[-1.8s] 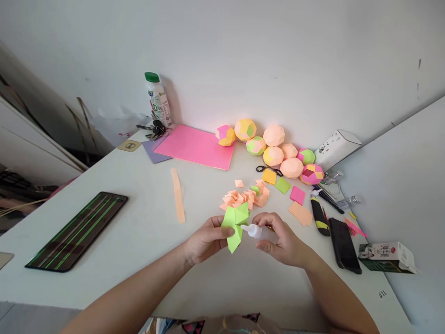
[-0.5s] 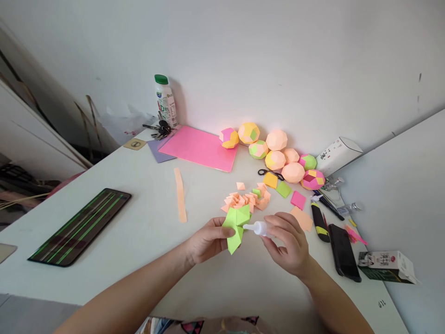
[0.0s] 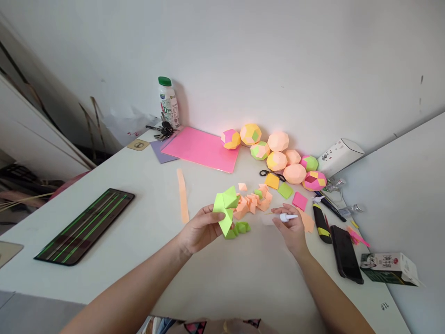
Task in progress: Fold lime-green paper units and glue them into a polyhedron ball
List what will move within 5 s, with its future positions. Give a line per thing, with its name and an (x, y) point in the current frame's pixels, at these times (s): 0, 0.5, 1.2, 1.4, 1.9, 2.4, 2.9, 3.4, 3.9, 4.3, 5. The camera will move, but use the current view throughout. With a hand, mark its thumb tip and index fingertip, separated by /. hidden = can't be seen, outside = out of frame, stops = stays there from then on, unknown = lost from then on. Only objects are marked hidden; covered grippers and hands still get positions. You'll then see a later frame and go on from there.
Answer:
lime-green partly assembled paper ball: (225, 208) (227, 209) (230, 213) (230, 214) (233, 218) (225, 206) (221, 203) (230, 211) (233, 215) (233, 216) (235, 219)
small white glue bottle: (286, 217) (270, 216) stops
small lime-green folded paper unit: (241, 227) (241, 227) (241, 227) (241, 227) (241, 227) (241, 227) (231, 231) (249, 225) (254, 224) (254, 225) (254, 232)
left hand: (226, 216)/(228, 216) (226, 217)/(227, 216) (231, 221)/(233, 220) (230, 222)/(235, 219) (233, 226)/(237, 225) (225, 215)/(229, 215) (222, 209)/(229, 209) (230, 217)/(240, 211) (235, 224)/(243, 216) stops
right hand: (277, 217)/(285, 205) (262, 221)/(271, 200) (261, 221)/(265, 202) (261, 221)/(265, 202) (285, 229)/(301, 204) (242, 246)/(239, 222) (231, 235)/(227, 216) (254, 230)/(262, 211) (255, 229)/(260, 211) (252, 233)/(254, 209) (253, 242)/(246, 208)

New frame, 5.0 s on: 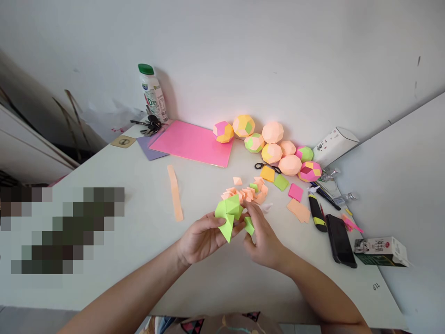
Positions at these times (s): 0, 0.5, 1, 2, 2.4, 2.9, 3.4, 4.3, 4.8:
lime-green partly assembled paper ball: (229, 214) (229, 216) (230, 219) (224, 221) (228, 227) (233, 229) (231, 215) (254, 199) (255, 199)
small lime-green folded paper unit: (249, 226) (247, 229) (249, 232) (247, 230) (250, 235) (245, 231) (293, 215) (289, 209) (290, 206)
left hand: (227, 220)/(239, 209) (227, 221)/(240, 211) (227, 224)/(241, 215) (225, 235)/(239, 221) (228, 242)/(243, 228) (234, 237)/(239, 237) (232, 222)/(240, 218) (257, 202)/(263, 196) (257, 202)/(265, 194)
right hand: (249, 235)/(241, 202) (252, 229)/(247, 199) (255, 222)/(248, 199) (249, 240)/(253, 238) (261, 239)/(258, 241) (251, 248)/(240, 250) (293, 224)/(289, 221) (280, 213)/(275, 214) (282, 209)/(278, 206)

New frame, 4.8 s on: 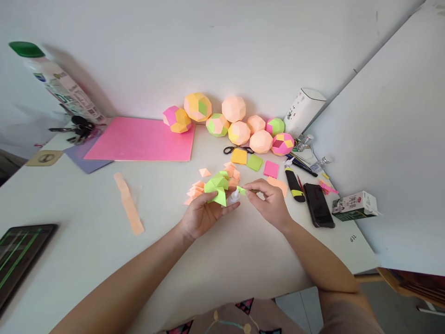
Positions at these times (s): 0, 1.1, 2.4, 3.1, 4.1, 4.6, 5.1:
lime-green partly assembled paper ball: (217, 187) (217, 188) (212, 188) (167, 213) (176, 213) (178, 213) (176, 209)
small lime-green folded paper unit: (241, 190) (250, 183) (259, 165) (183, 215) (187, 213) (191, 214) (194, 206)
left hand: (219, 191)/(228, 179) (219, 191)/(227, 178) (214, 192)/(220, 181) (172, 225)/(185, 216) (181, 221)/(191, 220) (183, 221)/(190, 221) (177, 222)/(185, 222)
right hand: (247, 191)/(242, 189) (256, 185)/(255, 179) (268, 167)/(269, 161) (198, 208)/(206, 210) (199, 204)/(205, 207) (200, 202)/(206, 209) (205, 195)/(211, 203)

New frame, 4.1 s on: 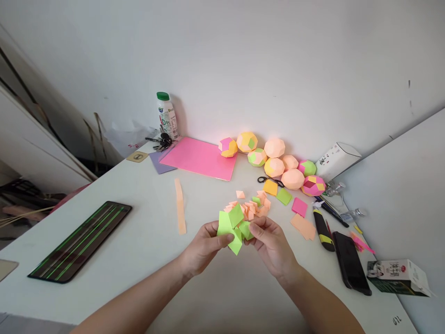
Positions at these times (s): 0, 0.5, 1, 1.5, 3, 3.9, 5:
lime-green partly assembled paper ball: (231, 226) (231, 227) (231, 223) (242, 239) (220, 217) (236, 238) (235, 239)
small lime-green folded paper unit: (245, 229) (247, 231) (252, 225) (251, 236) (237, 266) (243, 270) (243, 270)
left hand: (235, 235)/(241, 236) (235, 235)/(238, 237) (232, 234)/(235, 236) (235, 234)/(239, 215) (215, 212)/(209, 217) (233, 238)/(232, 227) (231, 225)/(229, 230)
right hand: (252, 224)/(254, 228) (251, 223)/(252, 230) (258, 218)/(259, 226) (251, 227)/(252, 231) (237, 263)/(236, 266) (247, 235)/(242, 239) (246, 232)/(245, 242)

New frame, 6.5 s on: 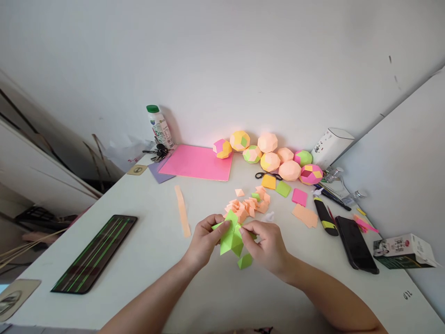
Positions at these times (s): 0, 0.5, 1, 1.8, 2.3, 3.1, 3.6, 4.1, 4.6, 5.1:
left hand: (229, 221)/(223, 230) (230, 221)/(224, 230) (229, 221)/(224, 230) (229, 223)/(225, 232) (230, 224)/(225, 234) (236, 234)/(236, 235) (235, 235)/(235, 237) (232, 229)/(228, 240) (232, 228)/(228, 239) (228, 222)/(224, 235)
right hand: (244, 230)/(246, 241) (243, 231)/(243, 241) (242, 230)/(241, 239) (243, 231)/(247, 238) (242, 232)/(247, 239) (241, 239)/(245, 244) (242, 239)/(246, 246) (243, 239)/(247, 245) (241, 238)/(244, 245) (239, 231)/(240, 235)

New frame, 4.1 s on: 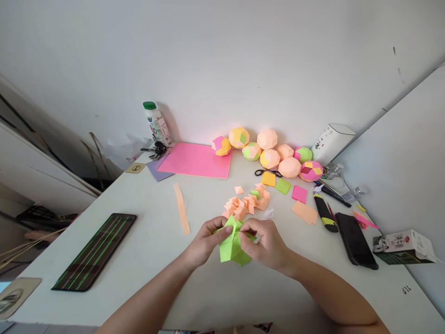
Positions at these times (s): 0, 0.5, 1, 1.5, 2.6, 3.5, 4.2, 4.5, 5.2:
lime-green partly assembled paper ball: (232, 240) (231, 240) (234, 236) (237, 233) (236, 234) (236, 233) (237, 234) (236, 235) (238, 232)
left hand: (231, 226)/(227, 237) (231, 225)/(227, 236) (227, 220)/(224, 232) (229, 224)/(231, 232) (231, 225)/(227, 235) (234, 223)/(227, 234) (235, 226)/(229, 237) (236, 226)/(234, 235) (233, 235)/(239, 230)
right hand: (242, 237)/(246, 243) (241, 235)/(244, 242) (238, 229)/(239, 233) (238, 229)/(242, 231) (237, 233)/(242, 237) (239, 226)/(244, 229) (238, 231)/(245, 234) (237, 231)/(242, 235) (243, 221)/(249, 229)

